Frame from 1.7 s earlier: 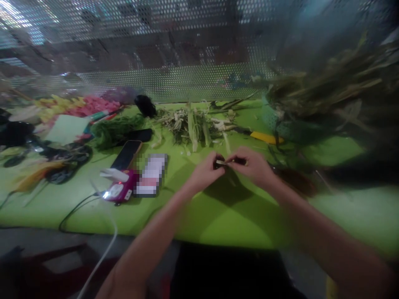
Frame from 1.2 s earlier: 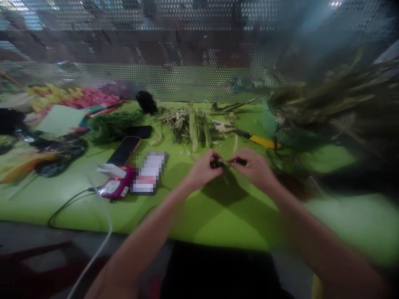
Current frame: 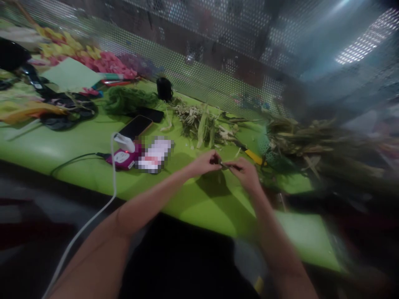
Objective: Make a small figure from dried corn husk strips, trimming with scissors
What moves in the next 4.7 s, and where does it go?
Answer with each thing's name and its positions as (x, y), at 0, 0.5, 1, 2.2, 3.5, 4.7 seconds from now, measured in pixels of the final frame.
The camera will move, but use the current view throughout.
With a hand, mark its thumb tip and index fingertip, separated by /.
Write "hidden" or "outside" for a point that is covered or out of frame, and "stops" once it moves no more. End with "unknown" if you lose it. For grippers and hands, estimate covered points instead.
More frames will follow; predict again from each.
left hand: (222, 168)/(219, 162) (220, 169)/(220, 164) (222, 166)/(217, 163) (222, 165)/(222, 164) (221, 168)/(222, 168) (220, 167)/(219, 173)

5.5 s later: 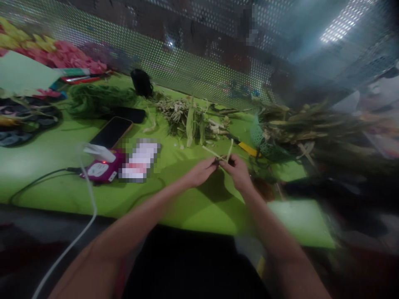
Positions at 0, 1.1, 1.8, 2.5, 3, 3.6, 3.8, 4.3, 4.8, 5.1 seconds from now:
small corn husk figure: (221, 160) (225, 176) (216, 159) (223, 164) (223, 163) (223, 168) (225, 170) (218, 156) (213, 154) (211, 154)
left hand: (219, 165)/(222, 166) (220, 179)/(221, 184) (214, 160)/(214, 163) (220, 167)/(221, 171) (224, 168)/(224, 170) (226, 174)/(224, 178) (227, 178)/(225, 182) (217, 158)/(219, 158) (212, 152)/(215, 153) (212, 150)/(215, 148)
right hand: (221, 161)/(222, 159) (228, 157)/(231, 160) (226, 158)/(229, 165) (225, 159)/(227, 161) (229, 156)/(233, 156) (223, 161)/(224, 162) (223, 161)/(224, 163) (223, 160)/(223, 162) (227, 157)/(230, 155) (217, 163)/(220, 164)

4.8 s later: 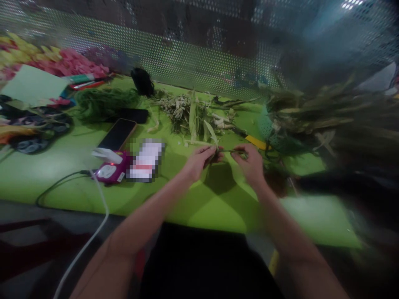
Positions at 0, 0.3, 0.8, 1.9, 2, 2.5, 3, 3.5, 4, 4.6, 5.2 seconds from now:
small corn husk figure: (218, 150) (215, 150) (219, 152) (218, 152) (221, 155) (225, 157) (227, 157) (224, 156) (221, 156) (224, 156) (228, 158)
left hand: (216, 148)/(219, 149) (216, 146)/(219, 144) (223, 153)/(223, 151) (218, 151)/(219, 150) (221, 154)/(221, 153) (227, 158)/(223, 163) (225, 156)/(225, 158) (222, 153)/(221, 161) (220, 152)/(217, 161) (223, 158)/(224, 159) (226, 160)/(225, 163)
right hand: (232, 153)/(236, 151) (223, 160)/(225, 160) (220, 160)/(221, 163) (221, 158)/(222, 161) (225, 155)/(225, 157) (228, 154)/(231, 156) (227, 153)/(231, 157) (228, 152)/(231, 157) (223, 161)/(225, 163) (228, 156)/(227, 155) (229, 153)/(231, 154)

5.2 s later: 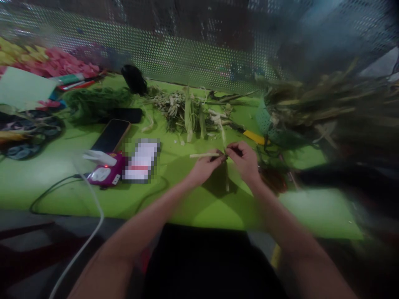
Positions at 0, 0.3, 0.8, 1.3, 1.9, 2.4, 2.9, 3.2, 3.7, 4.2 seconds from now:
small corn husk figure: (225, 154) (220, 151) (220, 151) (219, 151) (216, 152) (221, 152) stops
left hand: (223, 157)/(223, 160) (219, 150)/(217, 153) (219, 149)/(220, 153) (218, 146)/(218, 152) (214, 146)/(211, 153) (221, 152)/(218, 155) (220, 155)/(219, 158) (221, 153)/(219, 157) stops
right hand: (227, 150)/(228, 151) (222, 151)/(224, 151) (221, 151)/(222, 151) (222, 150)/(222, 155) (220, 151)/(221, 154) (221, 154)/(223, 152) (222, 153)/(223, 155) (224, 150)/(225, 154) (223, 152)/(226, 158) (224, 153)/(227, 149)

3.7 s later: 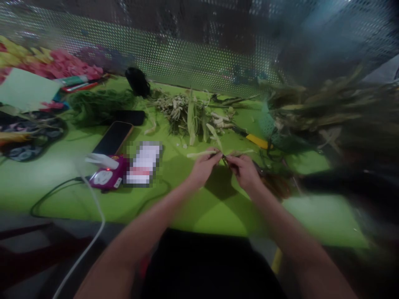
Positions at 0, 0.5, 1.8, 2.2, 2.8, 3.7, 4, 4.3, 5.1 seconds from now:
small corn husk figure: (224, 157) (223, 155) (217, 154) (219, 164) (224, 154) (218, 155) (220, 156) (227, 157) (219, 154)
left hand: (222, 155)/(220, 161) (222, 155)/(219, 161) (216, 151)/(213, 158) (219, 163)/(219, 164) (219, 153)/(219, 157) (217, 152)/(216, 157) (220, 154)/(219, 158) (229, 163)/(227, 164) (219, 154)/(215, 159)
right hand: (226, 156)/(229, 162) (227, 158)/(230, 154) (220, 161)/(223, 169) (222, 166)/(216, 159) (231, 158)/(230, 157) (225, 164)/(217, 161) (224, 162)/(223, 161) (230, 154)/(230, 156) (226, 158)/(227, 159)

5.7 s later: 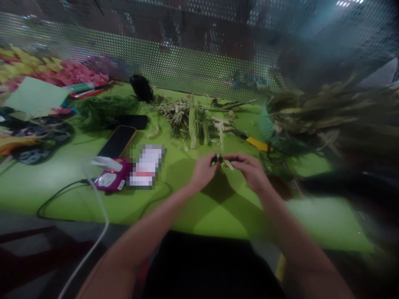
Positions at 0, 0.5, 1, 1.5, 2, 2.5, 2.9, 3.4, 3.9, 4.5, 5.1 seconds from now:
small corn husk figure: (221, 159) (225, 160) (230, 161) (228, 161) (225, 161) (226, 160) (226, 160) (225, 162) (222, 164) (223, 165) (208, 160)
left hand: (219, 163)/(220, 165) (224, 164)/(224, 168) (228, 167)/(228, 170) (229, 166)/(229, 166) (225, 163)/(224, 162) (226, 163)/(221, 166) (224, 165)/(219, 167) (226, 167)/(221, 169) (228, 170)/(227, 167) (227, 169)/(225, 171) (215, 149)/(212, 150)
right hand: (230, 164)/(225, 158) (229, 163)/(226, 152) (231, 161)/(232, 156) (229, 160)/(233, 159) (231, 159)/(230, 153) (231, 160)/(230, 162) (231, 160)/(230, 163) (230, 160)/(230, 161) (227, 167)/(221, 165) (228, 164)/(227, 165) (215, 171)/(209, 168)

